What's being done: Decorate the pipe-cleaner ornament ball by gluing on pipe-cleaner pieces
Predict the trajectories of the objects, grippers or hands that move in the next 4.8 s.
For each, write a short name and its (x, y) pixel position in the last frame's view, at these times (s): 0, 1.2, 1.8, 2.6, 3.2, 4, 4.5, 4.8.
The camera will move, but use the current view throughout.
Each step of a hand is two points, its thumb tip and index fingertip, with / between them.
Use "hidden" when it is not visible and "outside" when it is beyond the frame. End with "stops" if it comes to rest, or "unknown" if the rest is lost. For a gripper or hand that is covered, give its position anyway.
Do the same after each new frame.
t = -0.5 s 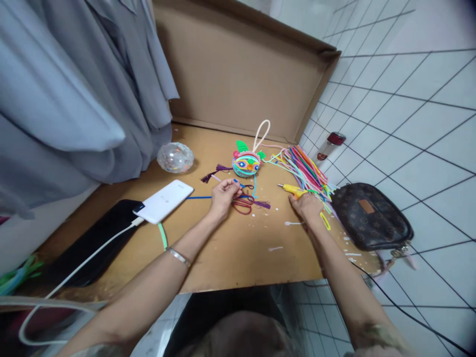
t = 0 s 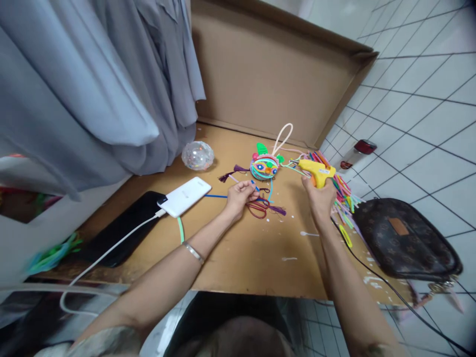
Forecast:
yellow hot glue gun: (317, 171) (286, 186) (285, 186) (286, 186) (286, 186) (285, 184) (290, 184) (290, 183)
short blue pipe-cleaner piece: (254, 184) hidden (258, 186) (258, 186) (257, 185) (258, 183) (263, 181) (263, 183)
right hand: (305, 177)/(312, 181) (280, 193)/(287, 192) (280, 194)/(286, 191) (281, 193)/(286, 193) (281, 194)/(286, 192) (281, 192)/(286, 190) (284, 192)/(289, 190) (285, 191)/(289, 191)

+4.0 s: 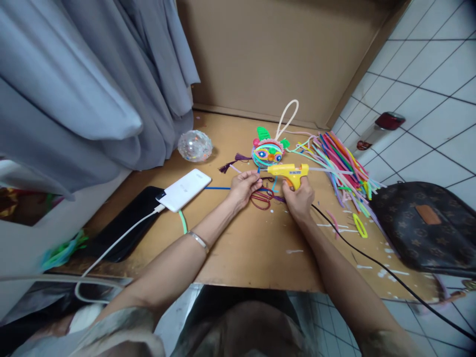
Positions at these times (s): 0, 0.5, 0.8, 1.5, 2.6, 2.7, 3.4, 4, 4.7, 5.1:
yellow hot glue gun: (289, 173) (294, 172) (294, 171) (295, 172) (301, 171) (297, 171) (292, 175) stops

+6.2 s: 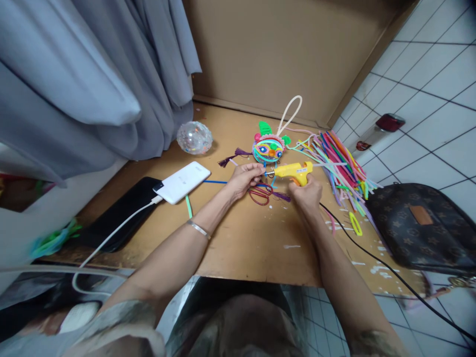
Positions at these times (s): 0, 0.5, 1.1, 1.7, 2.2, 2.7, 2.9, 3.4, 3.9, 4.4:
yellow hot glue gun: (295, 172) (295, 171) (291, 174) (294, 171) (297, 169) (294, 169) (303, 166) (301, 167) (291, 172) (297, 172)

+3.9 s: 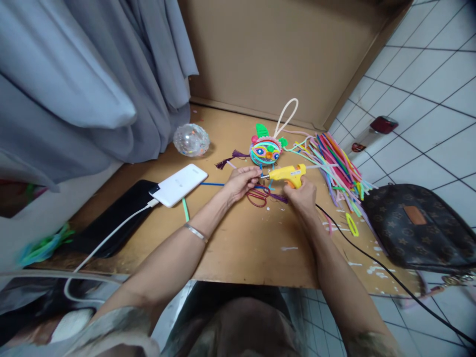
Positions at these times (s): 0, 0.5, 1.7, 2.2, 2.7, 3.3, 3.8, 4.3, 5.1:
yellow hot glue gun: (289, 174) (293, 174) (309, 185) stops
short blue pipe-cleaner piece: (261, 174) (260, 173) (274, 181) (277, 181) (278, 180) (278, 181) (274, 179) (267, 169) (270, 175)
left hand: (266, 173)/(258, 172) (265, 173)/(258, 172) (271, 180)/(267, 185) (276, 183)/(269, 189) (272, 178)/(270, 181) (274, 181)/(272, 185) (270, 177)/(269, 181) (260, 167)/(261, 171) (266, 175)/(265, 179)
right hand: (286, 184)/(291, 185) (291, 184)/(294, 184) (273, 183)/(272, 185) (275, 180)/(277, 189) (280, 180)/(282, 184) (276, 181)/(278, 188) (275, 178)/(275, 184) (269, 169)/(269, 175) (267, 180)/(268, 182)

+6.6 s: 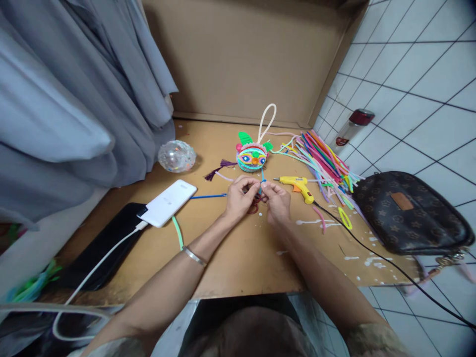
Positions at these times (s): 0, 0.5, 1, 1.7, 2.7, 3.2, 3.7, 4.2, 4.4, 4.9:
short blue pipe-cleaner piece: (263, 180) (250, 174) hidden hidden hidden hidden hidden hidden hidden hidden
left hand: (258, 184)/(259, 187) (249, 173)/(249, 177) (242, 150)/(242, 152) (244, 152)/(246, 155) (244, 152)/(246, 155) (246, 153)/(246, 155) (236, 149)/(237, 150) (242, 154)/(242, 156) stops
right hand: (260, 182)/(262, 186) (267, 176)/(272, 189) (276, 140)/(276, 150) (260, 152)/(264, 142) (257, 153)/(261, 143) stops

